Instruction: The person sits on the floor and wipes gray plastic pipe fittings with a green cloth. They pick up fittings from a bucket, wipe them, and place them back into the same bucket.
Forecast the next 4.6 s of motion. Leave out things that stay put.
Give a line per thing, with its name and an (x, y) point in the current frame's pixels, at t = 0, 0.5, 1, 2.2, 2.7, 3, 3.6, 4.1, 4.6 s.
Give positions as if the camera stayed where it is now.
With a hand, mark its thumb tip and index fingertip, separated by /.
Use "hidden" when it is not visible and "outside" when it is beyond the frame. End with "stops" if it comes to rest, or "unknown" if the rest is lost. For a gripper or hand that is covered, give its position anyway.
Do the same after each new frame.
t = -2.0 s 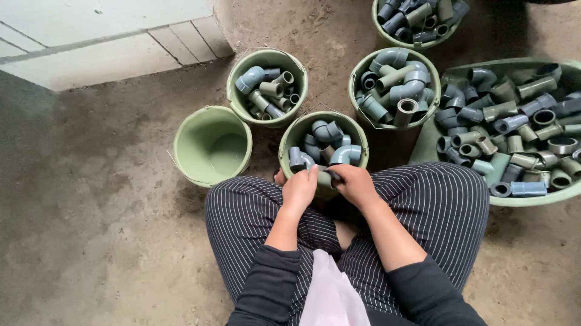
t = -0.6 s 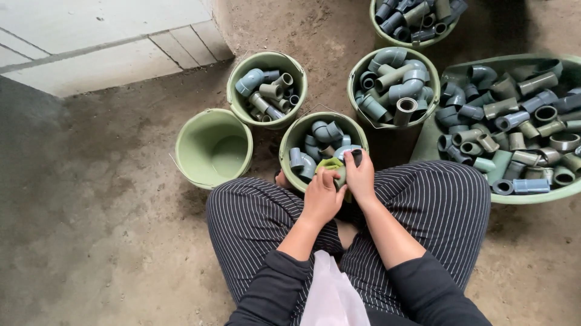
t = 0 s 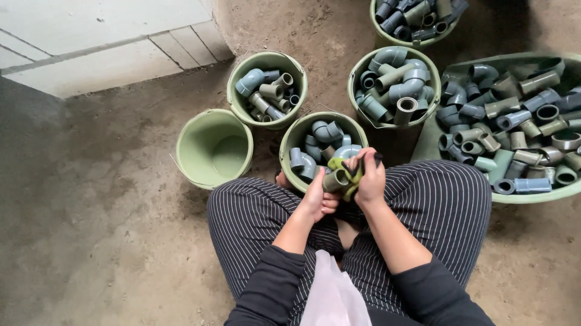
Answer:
green and black cloth: (352, 172) (334, 169) (357, 169) (348, 167) (344, 173) (338, 176) (339, 174) (349, 168) (333, 186)
olive-gray straight pipe fitting: (334, 181) (330, 183) (335, 176) (318, 158) (328, 164) (326, 164) (333, 161) (336, 171) hidden
left hand: (322, 167)/(335, 189) (327, 169)/(330, 191) (327, 164)/(337, 179) (316, 160)/(314, 162) (334, 171)/(329, 175) (319, 164)/(325, 166) (324, 168)/(318, 163) (341, 178)/(338, 161) (329, 168)/(334, 181)
right hand: (375, 150)/(359, 157) (347, 157)/(327, 168) (380, 150)/(356, 149) (380, 158)/(349, 145) (344, 155)/(345, 160) (327, 172)/(339, 166) (353, 151)/(356, 153) (358, 150)/(359, 161) (330, 170)/(344, 176)

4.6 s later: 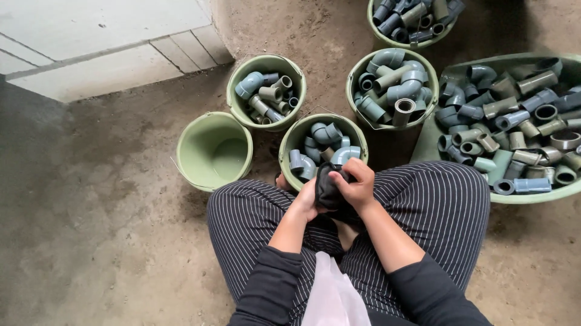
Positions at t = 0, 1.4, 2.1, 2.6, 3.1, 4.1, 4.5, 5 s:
green and black cloth: (330, 187) (331, 186) (334, 170) (335, 195) (340, 195) (332, 198) (338, 203) (323, 169)
olive-gray straight pipe fitting: hidden (322, 160) (320, 162) (328, 181) (326, 181) (327, 171) (331, 179) (312, 161)
left hand: (327, 170)/(332, 182) (305, 163)/(313, 160) (304, 162)/(313, 160) (331, 175)/(324, 174) (311, 166)/(326, 174) (316, 173)/(325, 160) (325, 169)/(323, 178) (300, 159)/(312, 161)
right hand: (327, 171)/(341, 177) (338, 167)/(333, 173) (334, 167)/(339, 150) (335, 164)/(328, 169) (344, 162)/(342, 180) (317, 175)/(323, 164) (338, 159)/(336, 181) (326, 172)/(325, 146)

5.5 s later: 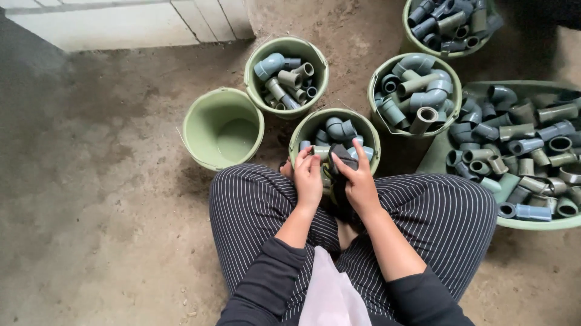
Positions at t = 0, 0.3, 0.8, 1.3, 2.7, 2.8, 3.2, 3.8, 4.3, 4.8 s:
olive-gray straight pipe fitting: (320, 154) (328, 151) (329, 154) (334, 155) (340, 157) (337, 160) (331, 152) (331, 156) (342, 154) (346, 151)
left hand: (317, 156)/(322, 156) (313, 153)/(320, 152) (316, 155)/(326, 159) (327, 158)/(330, 155) (328, 154)/(332, 162) (324, 152)/(332, 163) (328, 155)/(329, 159) (318, 150)/(329, 160) (333, 157)/(331, 161) (344, 162)/(337, 165)
right hand: (354, 174)/(332, 154) (362, 170)/(356, 142) (341, 167)/(345, 154) (350, 163)/(353, 159) (350, 167)/(354, 159) (349, 168)/(352, 162) (347, 173)/(345, 150) (337, 168)/(343, 163) (353, 154)/(356, 158) (360, 150)/(359, 153)

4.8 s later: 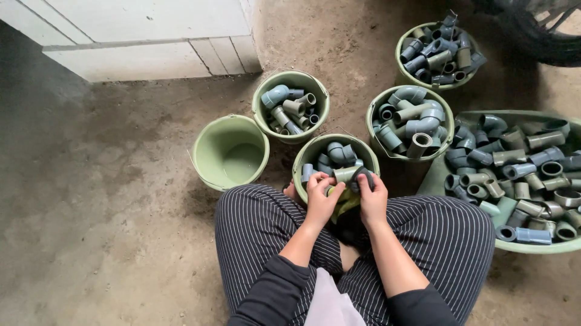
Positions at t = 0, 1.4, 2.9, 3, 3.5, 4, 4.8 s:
green and black cloth: (350, 194) (377, 186) (348, 196) (349, 197) (343, 194) (360, 195) (344, 203)
olive-gray straight pipe fitting: (346, 175) (277, 126) stops
blue-gray straight pipe fitting: (307, 172) hidden hidden hidden hidden (343, 192) (330, 188)
left hand: (344, 185)/(337, 187) (309, 182)/(314, 170) (350, 201)/(348, 169) (346, 203)/(352, 178) (333, 193)/(345, 173) (335, 191)/(338, 182) (325, 177)/(325, 180)
right hand: (359, 173)/(358, 177) (389, 170)/(372, 167) (349, 174)/(350, 178) (349, 169)/(349, 179) (331, 192)/(346, 172) (362, 174)/(353, 185) (339, 197)/(336, 185)

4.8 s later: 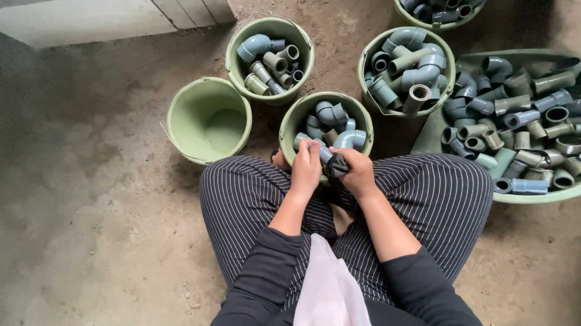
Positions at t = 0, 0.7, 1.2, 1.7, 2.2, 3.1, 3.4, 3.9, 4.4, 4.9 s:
green and black cloth: (338, 168) (354, 158) (342, 155) (344, 161) (353, 162) (342, 164) (345, 164) (344, 162) stops
blue-gray straight pipe fitting: (322, 152) (309, 148) (331, 155) (332, 163) (327, 161) (328, 162) (332, 163) (331, 154) (331, 146) (325, 149)
left hand: (316, 142)/(316, 145) (295, 143)/(305, 131) (334, 155)/(333, 154) (325, 151)/(327, 152) (308, 144)/(328, 150) (321, 144)/(324, 153) (324, 145)/(327, 153) (332, 151)/(336, 146) (325, 146)/(329, 137) (318, 146)/(324, 143)
right hand: (332, 161)/(328, 150) (360, 143)/(365, 131) (352, 145)/(339, 153) (336, 145)/(324, 167) (348, 146)/(343, 151) (337, 150)/(332, 147) (338, 146)/(332, 148) (341, 150)/(337, 145) (332, 152)/(337, 144) (322, 151)/(328, 143)

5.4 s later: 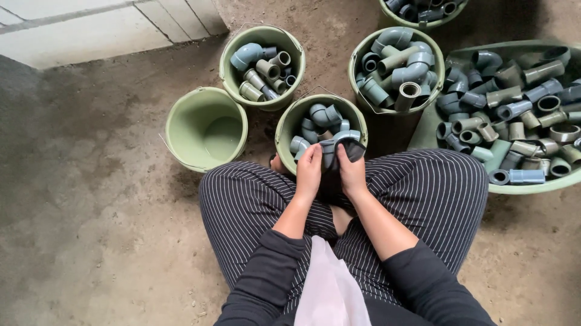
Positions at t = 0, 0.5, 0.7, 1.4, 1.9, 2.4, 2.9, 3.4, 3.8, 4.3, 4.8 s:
green and black cloth: (343, 158) (346, 158) (344, 156) (344, 158) (344, 157) (335, 168) (338, 167) (338, 163) (343, 156) (338, 161) (355, 154)
blue-gray straight pipe fitting: (328, 153) (330, 151) (325, 148) (327, 147) (324, 150) (320, 164) (325, 160) (329, 142) (324, 143) (261, 78) (261, 78)
left hand: (317, 144)/(323, 142) (327, 148)/(323, 142) (338, 150)/(330, 140) (322, 145)/(321, 140) (314, 147)/(312, 144) (313, 145)/(321, 157) (315, 148)/(314, 146) (320, 147)/(319, 140) (334, 153)/(319, 141) (280, 99)/(261, 96) (301, 160)/(306, 131)
right hand: (337, 142)/(340, 141) (341, 141)/(341, 139) (331, 140)/(334, 138) (335, 141)/(336, 142) (335, 143)/(339, 143) (326, 169)/(326, 152) (321, 159)/(326, 150) (346, 138)/(334, 134) (338, 145)/(333, 140) (348, 157)/(344, 125) (377, 138)/(376, 138)

